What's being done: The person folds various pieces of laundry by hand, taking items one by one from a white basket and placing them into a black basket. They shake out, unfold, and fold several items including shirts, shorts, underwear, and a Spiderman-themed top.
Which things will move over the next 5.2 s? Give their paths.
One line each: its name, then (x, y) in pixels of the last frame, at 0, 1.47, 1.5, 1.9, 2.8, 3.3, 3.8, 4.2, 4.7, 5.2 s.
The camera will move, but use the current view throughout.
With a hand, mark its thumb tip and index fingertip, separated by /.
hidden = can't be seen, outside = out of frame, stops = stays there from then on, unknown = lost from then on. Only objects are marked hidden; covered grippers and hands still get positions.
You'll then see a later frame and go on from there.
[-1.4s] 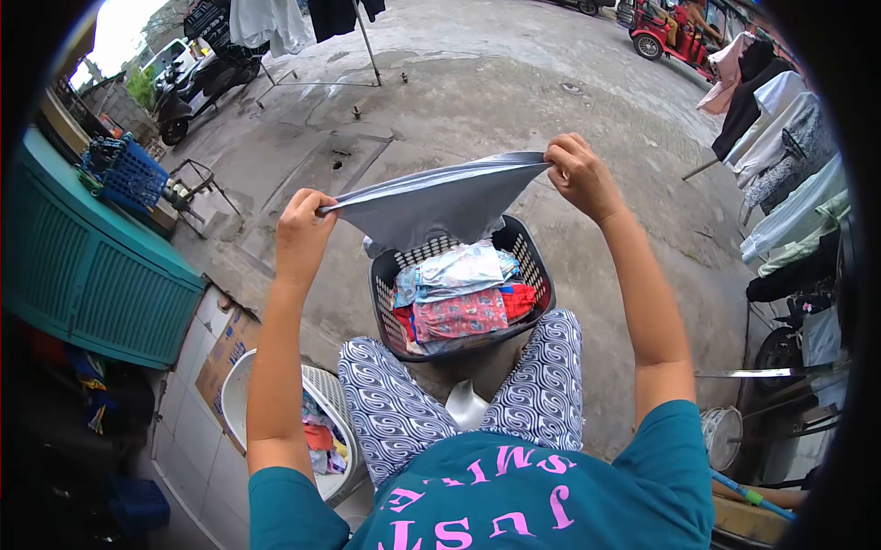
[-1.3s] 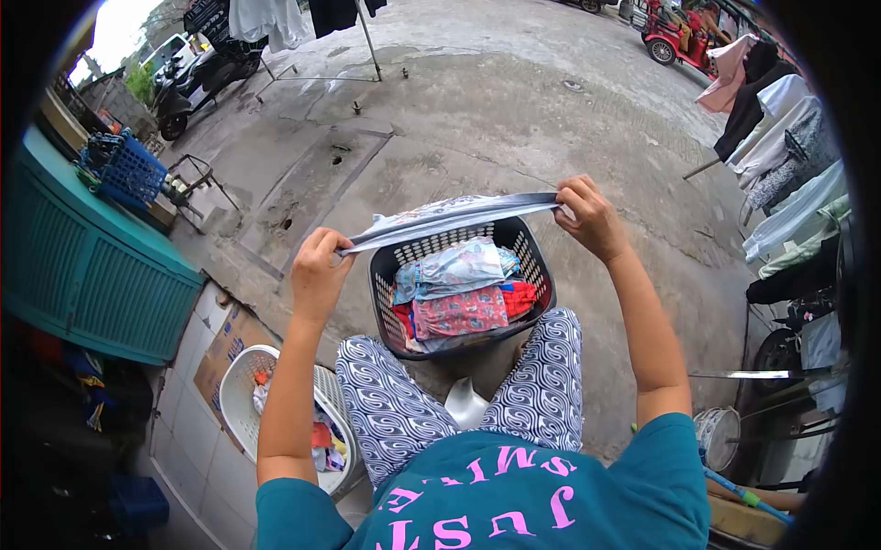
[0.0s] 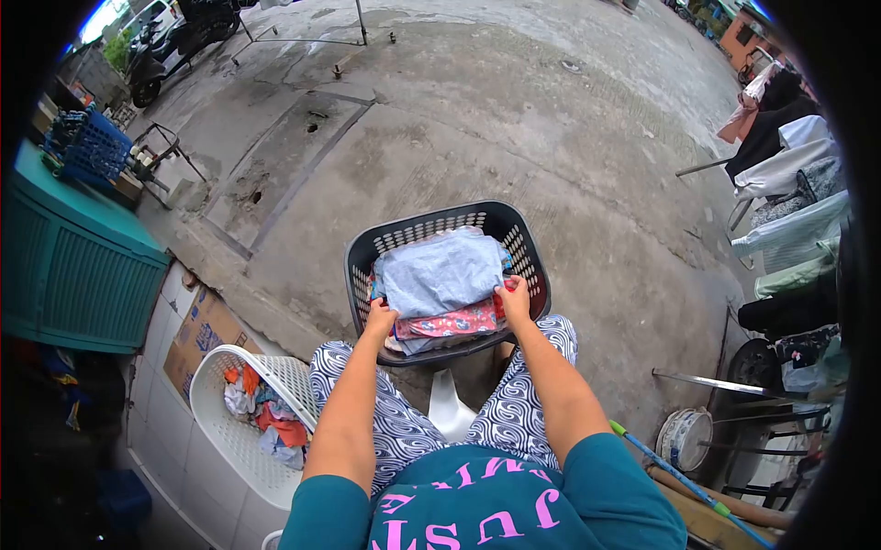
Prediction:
light blue-gray garment: (439, 272) (457, 288) stops
teal cartoon-print underwear: hidden (279, 392) (279, 392) (279, 392) (212, 364) (401, 317) (471, 381) (478, 417) (458, 399) (463, 329)
left hand: (400, 312)/(388, 300) (244, 392)/(241, 388) (245, 401)/(243, 397) (294, 412)/(289, 404) (167, 388)/(157, 346) (382, 388)/(381, 349) (436, 380)/(443, 348) (456, 447)/(478, 417) (437, 444)/(450, 435) (386, 384)/(400, 372)
right hand: (495, 287)/(504, 279) (524, 328)/(527, 317) (528, 330)/(533, 317) (558, 326)/(570, 308) (313, 378)/(306, 371) (415, 291)/(414, 287) (478, 394)/(467, 386) (510, 441)/(503, 415) (504, 392)/(509, 377) (565, 365)/(574, 350)

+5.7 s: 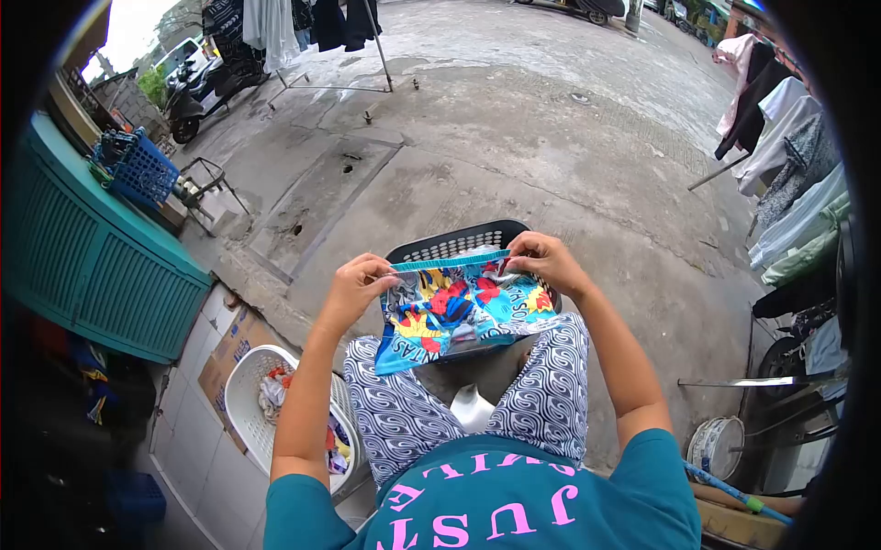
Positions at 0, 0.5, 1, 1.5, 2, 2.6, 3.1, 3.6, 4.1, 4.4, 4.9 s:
teal cartoon-print underwear: (458, 305) (438, 254) (405, 249) (458, 306) (457, 299) (453, 309) stops
black shorts with colorful waistband: (305, 395) (305, 395) (305, 395) (305, 395) (305, 395) (305, 395) (317, 391) (266, 353) (339, 310) (401, 267) (423, 221)
left hand: (394, 279)/(391, 274) (393, 254)/(387, 245) (419, 295)/(411, 284) (499, 348)/(496, 333) (457, 331)/(451, 319) (293, 432)/(291, 430) (324, 396)/(323, 396) (261, 353)/(249, 341) (282, 295)/(269, 280) (327, 269)/(321, 258) (373, 205)/(370, 194)
right hand: (511, 263)/(513, 261) (469, 229)/(465, 226) (441, 230)/(436, 224) (485, 268)/(481, 268) (457, 271)/(447, 250) (491, 329)/(482, 319) (482, 349)/(471, 344) (344, 331)/(331, 310) (337, 270)/(343, 264) (400, 225)/(405, 226) (475, 175)/(467, 165)

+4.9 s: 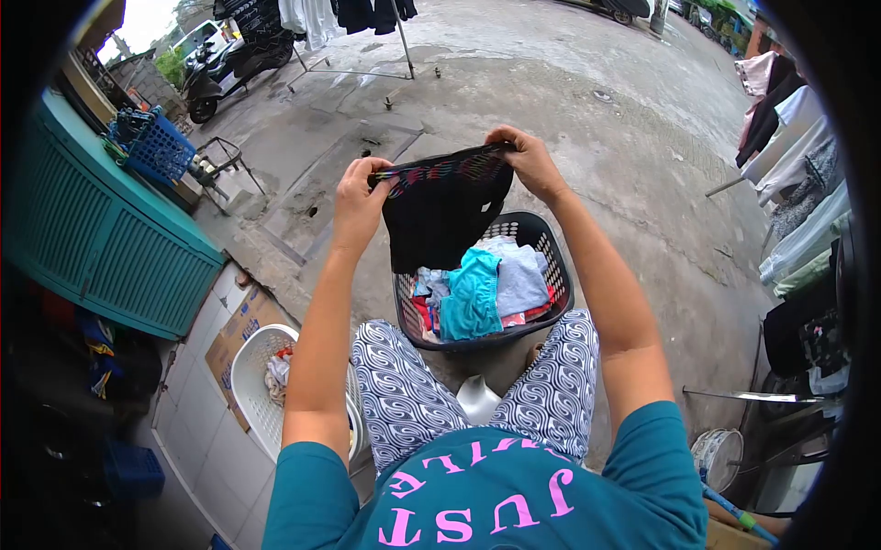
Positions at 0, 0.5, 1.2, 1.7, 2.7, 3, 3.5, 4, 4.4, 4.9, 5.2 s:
black shorts with colorful waistband: (440, 206) (491, 282) stops
navy floral top with blue ruffles: (334, 408) (334, 408) (334, 408) (348, 407) (366, 277) (403, 258) (432, 247) (437, 257) (440, 249) (451, 213) (463, 231)
left hand: (393, 184)/(390, 173) (557, 396)/(573, 380) (298, 392)/(296, 389) (345, 408)/(347, 402) (321, 262)/(308, 250) (379, 255)/(357, 251) (377, 234)/(383, 235) (356, 237)/(348, 225) (357, 222)/(363, 206) (377, 190)/(375, 169) (420, 291)/(417, 266)
right hand: (496, 161)/(488, 150) (589, 267)/(580, 259) (452, 355)/(447, 354) (454, 368)/(446, 368) (374, 215)/(366, 208) (401, 206)/(400, 172) (476, 179)/(470, 162) (515, 221)/(508, 198) (527, 208)/(512, 184) (539, 164)/(544, 145) (562, 258)/(561, 238)

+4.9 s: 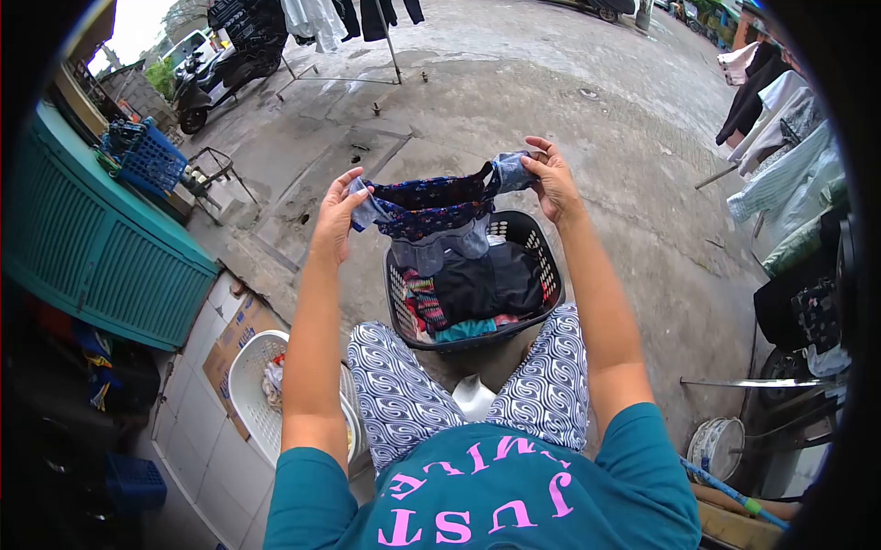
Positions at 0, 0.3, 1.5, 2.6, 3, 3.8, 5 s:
navy floral top with blue ruffles: (438, 213) (451, 231) (450, 296) stops
pastel rainbow shirt: (333, 400) (333, 400) (333, 400) (295, 385) (308, 335) (456, 280) (469, 301)
left hand: (364, 193)/(362, 173) (410, 291)/(407, 267) (280, 380)/(274, 376) (271, 368)/(266, 361) (280, 325)/(277, 277) (502, 357)/(504, 324) (432, 298)/(426, 300)
right hand: (523, 161)/(527, 143) (549, 253)/(548, 234) (464, 318)/(455, 307) (394, 322)/(382, 316) (322, 306)/(312, 293) (521, 224)/(514, 217) (519, 291)/(518, 302)

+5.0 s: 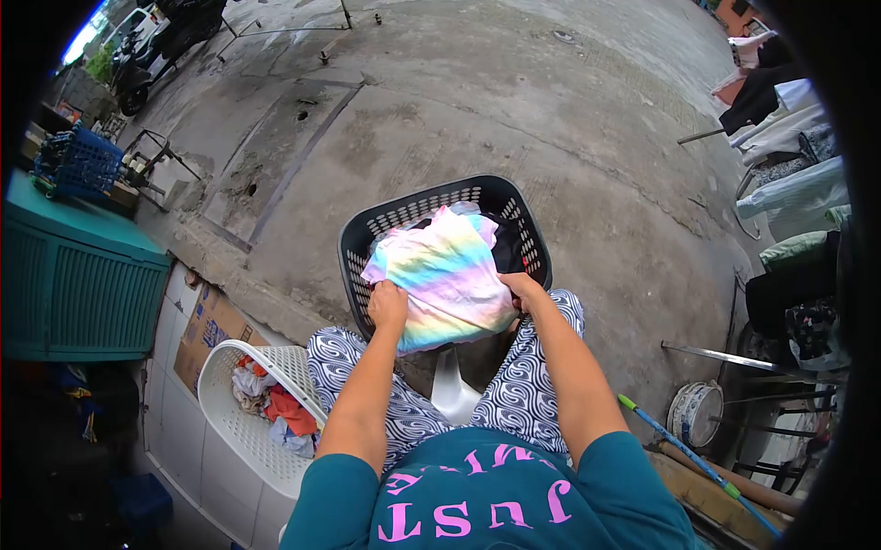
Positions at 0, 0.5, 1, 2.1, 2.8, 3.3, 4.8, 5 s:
pastel rainbow shirt: (440, 282) (446, 246) (454, 201) (444, 259) stops
white seashell-print shirt: (315, 415) (315, 415) (315, 415) (315, 415) (315, 415) (317, 398) (410, 408) (383, 435)
left hand: (399, 288)/(392, 290) (345, 268)/(345, 263) (361, 221)/(360, 213) (390, 327)/(387, 313) (305, 420)/(303, 418) (338, 404)/(335, 394) (409, 469)/(405, 455) (369, 432)/(363, 414)
right hand: (499, 275)/(499, 288) (541, 214)/(537, 212) (531, 167)/(516, 151) (525, 275)/(523, 262) (467, 319)/(463, 309) (456, 325)/(449, 319) (542, 323)/(542, 306) (497, 324)/(495, 301)

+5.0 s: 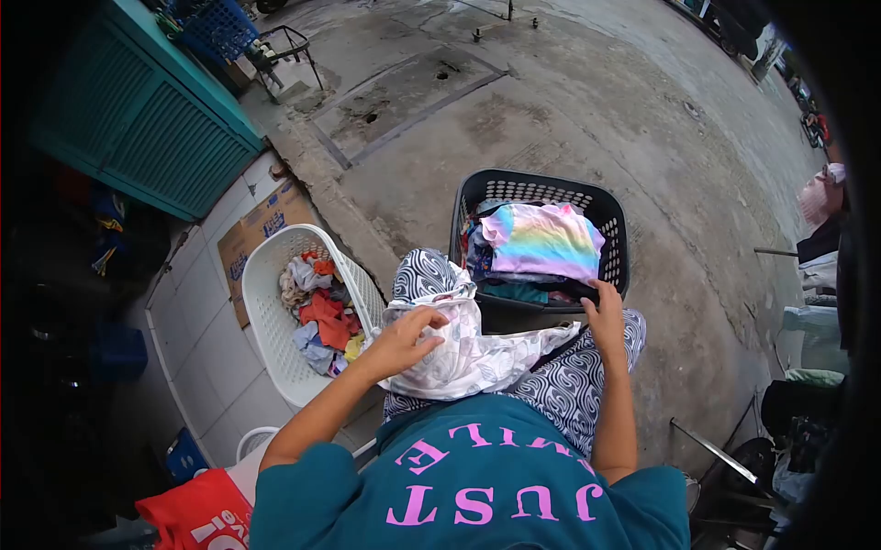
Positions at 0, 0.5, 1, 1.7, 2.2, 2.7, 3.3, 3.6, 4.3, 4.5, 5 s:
white seashell-print shirt: (461, 351) (436, 336) (457, 200) (542, 40) (504, 135) outside (390, 192) (391, 188) (444, 181) (472, 178) (533, 156)
left hand: (440, 347)/(441, 329) (390, 304)/(385, 297) (366, 94)/(360, 69) outside outside (221, 35)/(236, 3) (298, 138)/(296, 146) (296, 118)/(299, 126) (297, 104)/(299, 106) (394, 82)/(399, 87) (559, 33)/(573, 34)
right hand: (583, 304)/(590, 283) (476, 271)/(474, 266) (562, 131)/(562, 118) (706, 15)/(687, 7) (637, 92)/(622, 71) (552, 14)/outside (523, 128)/(506, 121) (523, 121)/(511, 116) (593, 134)/(578, 127) (556, 116)/(520, 99) (554, 61)/(558, 27)

